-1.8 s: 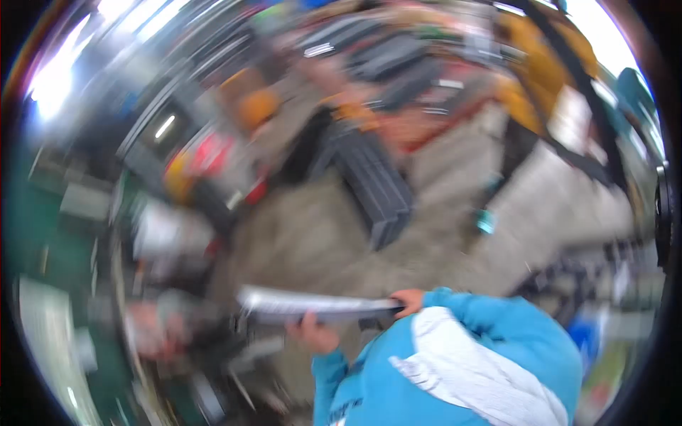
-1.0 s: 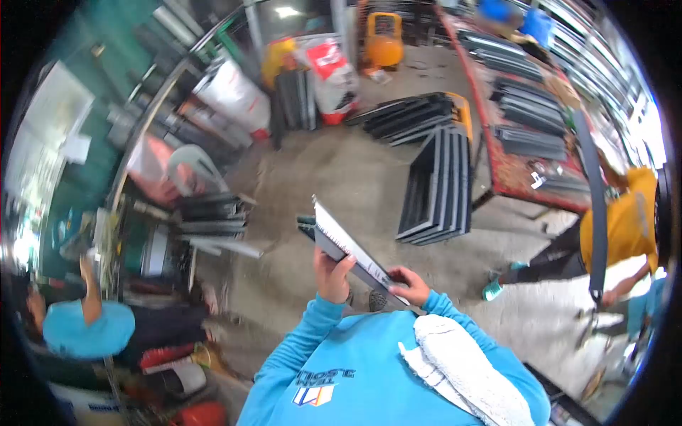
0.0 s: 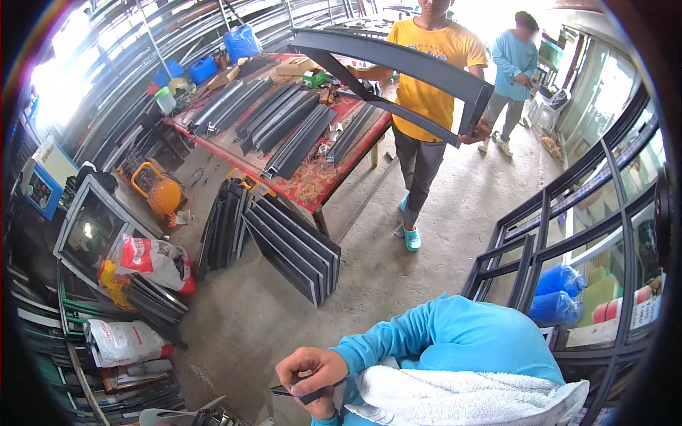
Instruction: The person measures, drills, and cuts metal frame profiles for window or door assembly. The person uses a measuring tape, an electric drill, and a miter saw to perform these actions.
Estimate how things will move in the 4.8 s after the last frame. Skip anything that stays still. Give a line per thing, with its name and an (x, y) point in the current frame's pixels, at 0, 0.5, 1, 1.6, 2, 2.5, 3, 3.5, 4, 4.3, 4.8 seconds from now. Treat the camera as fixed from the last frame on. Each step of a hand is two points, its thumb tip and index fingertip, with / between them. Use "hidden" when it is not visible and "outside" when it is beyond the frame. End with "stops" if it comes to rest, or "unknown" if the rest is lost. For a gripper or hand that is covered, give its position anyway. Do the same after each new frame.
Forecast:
dark gray metal frame profile: (306, 392) outside outside outside outside (291, 404) (288, 390) (297, 381) (308, 375) (313, 383) (316, 383)
left hand: (328, 383)/(303, 369) (307, 423)/(276, 417) outside outside outside (302, 405)/(277, 394) (269, 394)/(253, 381) (274, 387)/(258, 370) (290, 385)/(271, 372) (288, 395)/(269, 378) (293, 392)/(279, 381)
right hand: (297, 393)/(297, 392) outside outside outside outside (292, 406)/(275, 387) (387, 367)/(379, 361) (372, 349)/(369, 342) (403, 347)/(406, 347) (377, 350)/(378, 349) (392, 352)/(396, 351)

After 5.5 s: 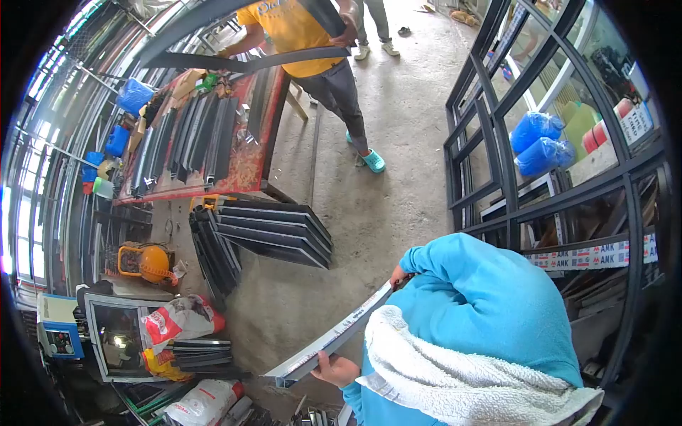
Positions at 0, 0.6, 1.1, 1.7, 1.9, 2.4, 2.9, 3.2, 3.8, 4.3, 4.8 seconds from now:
left hand: (318, 354)/(301, 351) (320, 354)/(305, 351) (324, 356)/(305, 354) (326, 354)/(309, 353) (325, 355)/(310, 355) (327, 356)/(310, 355) (328, 354)/(312, 353) (328, 351)/(312, 349) (320, 349)/(313, 345) (324, 349)/(308, 347) (325, 351)/(308, 349)
right hand: (394, 289)/(391, 288) (373, 206)/(356, 223) (365, 242)/(367, 242) (399, 260)/(403, 260) (399, 265)/(405, 266) (399, 271)/(401, 270) stops

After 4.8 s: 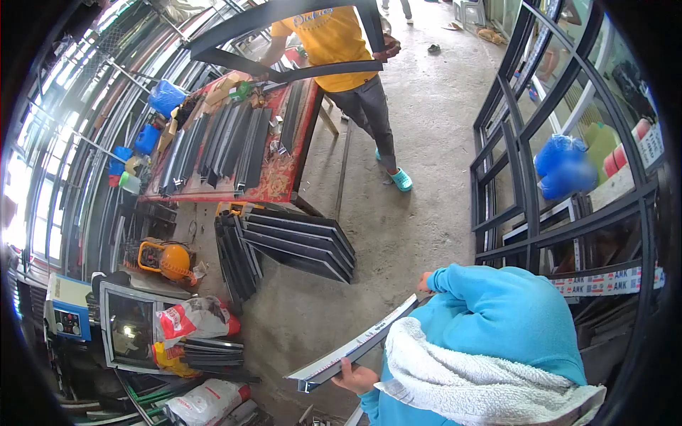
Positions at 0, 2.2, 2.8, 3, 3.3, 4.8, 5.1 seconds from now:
dark gray metal frame profile: (357, 347) (356, 348) (354, 355) (351, 361) (347, 368) (348, 368) (349, 377)
left hand: (342, 361)/(326, 358) (347, 353)/(329, 352) (343, 363)/(326, 364) (341, 369)/(326, 370) (340, 375)/(325, 377) (340, 377)/(324, 378) (342, 384)/(329, 384)
right hand: (415, 288)/(423, 291) (425, 230)/(424, 225) (326, 200)/(306, 167) (316, 241)/(295, 207) (311, 279)/(289, 244) (252, 221)/(249, 200) (200, 272)/(185, 264)

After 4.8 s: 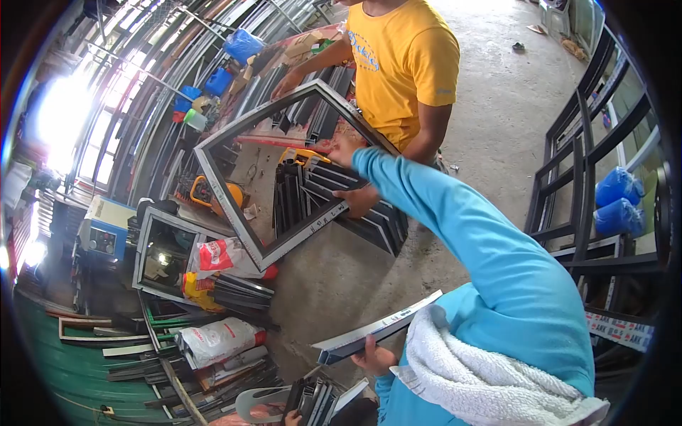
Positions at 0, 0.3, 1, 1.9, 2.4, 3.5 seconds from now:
dark gray metal frame profile: (378, 331) (376, 341) (388, 331) outside outside outside
left hand: (368, 338)/(351, 336) (367, 345)/(354, 343) (382, 338)/(370, 337) outside outside outside
right hand: (324, 166)/(324, 146) (260, 204)/(247, 195) (384, 321)/(353, 313) outside outside outside

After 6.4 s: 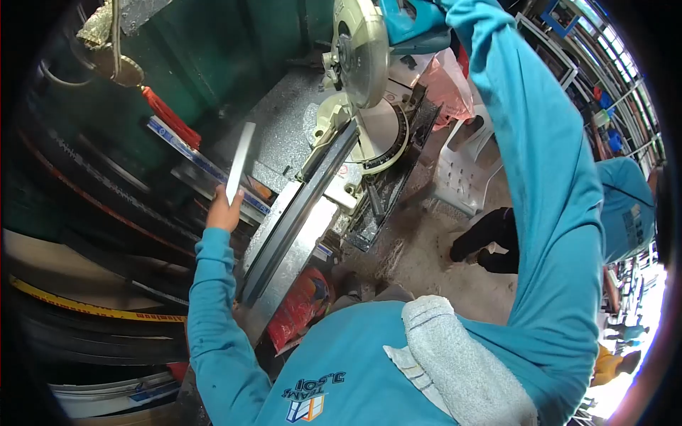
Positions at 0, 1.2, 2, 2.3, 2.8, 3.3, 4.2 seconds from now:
dark gray metal frame profile: (297, 211) (309, 198) (313, 195) (314, 193) (312, 187) (308, 194) (307, 201)
short white metal bar: hidden (324, 162) (328, 152) stops
miter saw head with teal handle: hidden (381, 30) (381, 33) (381, 33) (386, 45) (391, 59) (393, 76)

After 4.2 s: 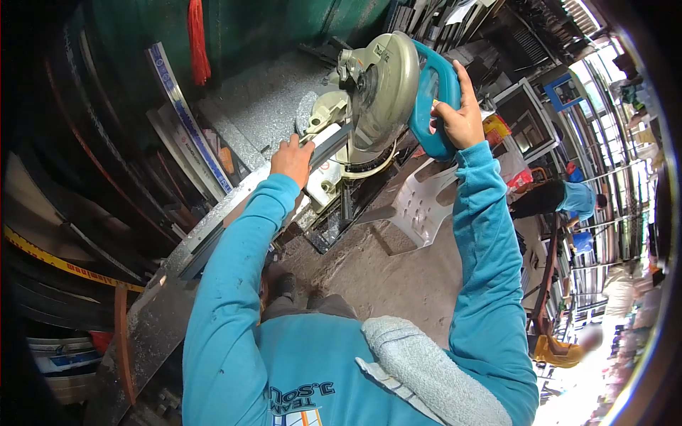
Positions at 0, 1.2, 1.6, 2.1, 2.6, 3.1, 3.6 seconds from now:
dark gray metal frame profile: (277, 187) (277, 189) (275, 183) (295, 191) (329, 266) (356, 277) (433, 321)
short white metal bar: (320, 137) (318, 138) (321, 139) (285, 176) (315, 269) (320, 246) (297, 125)
miter saw head with teal handle: (405, 94) (397, 105) (385, 115) (414, 66) (428, 58) stops
left hand: (308, 167)/(310, 148) (307, 166)/(310, 148) (309, 168)/(310, 149) (275, 208)/(275, 192) (304, 299)/(298, 271) (305, 259)/(306, 248) (290, 132)/(276, 111)
right hand: (439, 105)/(453, 65) (424, 135)/(446, 95) (410, 156)/(436, 122) (480, 67)/(499, 45) (323, 262)/(301, 264) (368, 271)/(349, 269) (450, 317)/(437, 313)

